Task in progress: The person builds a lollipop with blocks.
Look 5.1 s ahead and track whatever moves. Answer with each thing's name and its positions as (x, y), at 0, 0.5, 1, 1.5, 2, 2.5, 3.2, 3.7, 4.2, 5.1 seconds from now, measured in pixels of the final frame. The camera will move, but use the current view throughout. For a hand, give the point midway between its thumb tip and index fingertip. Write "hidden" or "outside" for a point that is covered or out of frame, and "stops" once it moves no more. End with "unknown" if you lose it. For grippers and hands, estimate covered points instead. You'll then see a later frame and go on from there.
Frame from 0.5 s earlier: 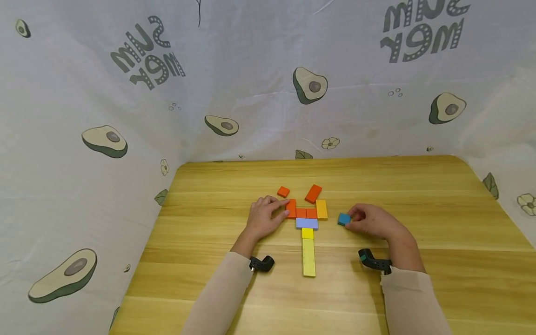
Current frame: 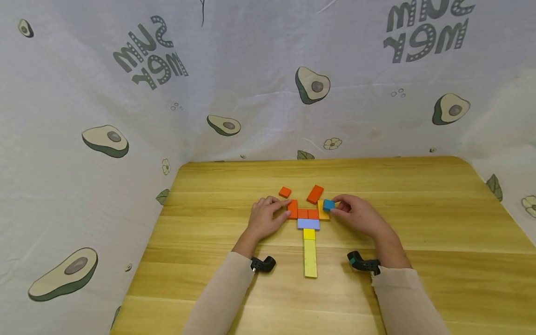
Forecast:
small blue square block: (328, 206) (305, 203) stops
small red-orange square block: (285, 192) (285, 192) (285, 192) (285, 192) (285, 192) (285, 192) (285, 192) (285, 191) (284, 190) (314, 205)
left hand: (301, 208) (301, 208) (300, 207) (301, 207) (301, 207) (301, 207) (297, 201) (294, 194) (295, 193) (322, 208)
right hand: (342, 209) (318, 205) (314, 205) (315, 206) (329, 199) (336, 206) stops

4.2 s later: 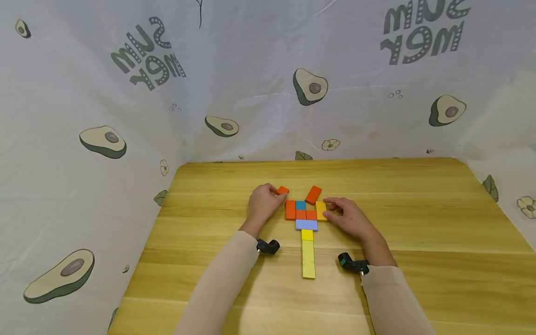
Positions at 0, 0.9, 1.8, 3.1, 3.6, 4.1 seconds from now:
small red-orange square block: (282, 191) (311, 205) stops
left hand: (292, 194) (320, 208) (320, 206) (321, 195) (314, 192) (310, 193)

